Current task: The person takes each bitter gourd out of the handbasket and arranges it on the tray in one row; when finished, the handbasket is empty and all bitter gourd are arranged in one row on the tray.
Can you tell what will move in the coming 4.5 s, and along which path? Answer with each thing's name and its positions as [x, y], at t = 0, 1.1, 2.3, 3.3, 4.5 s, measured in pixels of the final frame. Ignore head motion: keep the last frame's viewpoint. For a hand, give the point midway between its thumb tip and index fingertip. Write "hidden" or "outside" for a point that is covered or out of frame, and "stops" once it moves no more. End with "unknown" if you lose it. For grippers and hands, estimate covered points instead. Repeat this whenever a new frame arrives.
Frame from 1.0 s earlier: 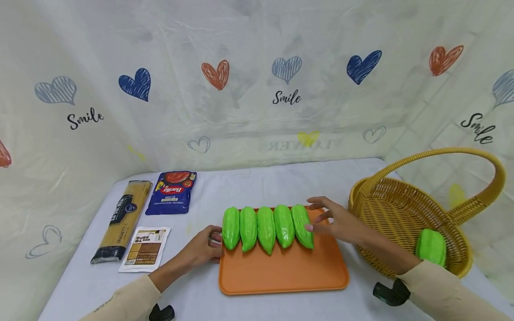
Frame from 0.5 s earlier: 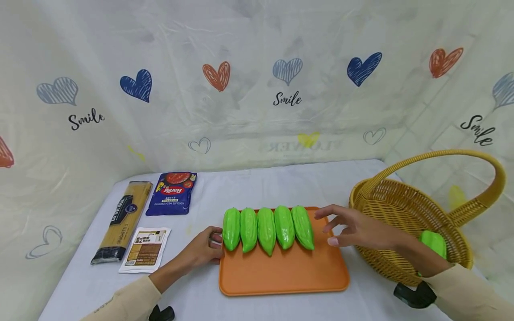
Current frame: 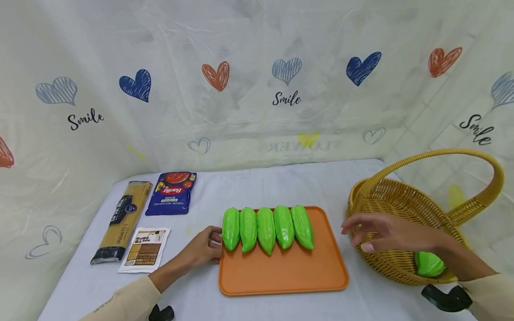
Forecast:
green bitter gourd: [430, 259] [430, 259] [410, 251] [397, 246] [392, 241]
right hand: [363, 236] [405, 213] [396, 222] [389, 224] [386, 226]

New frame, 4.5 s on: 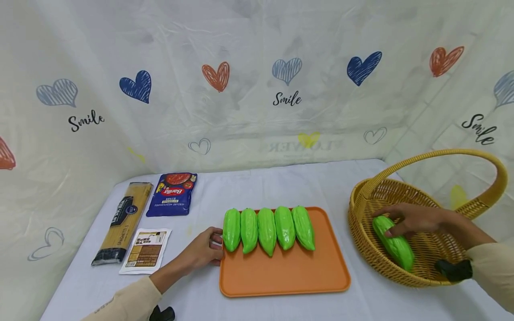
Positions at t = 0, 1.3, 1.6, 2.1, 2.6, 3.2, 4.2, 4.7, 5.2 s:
green bitter gourd: [394, 243] [405, 238] [403, 244] [393, 256] [363, 251] [330, 239] [322, 230] stops
right hand: [388, 226] [396, 213] [394, 218] [385, 229] [359, 229] [328, 218] [321, 212] [323, 211] [326, 219]

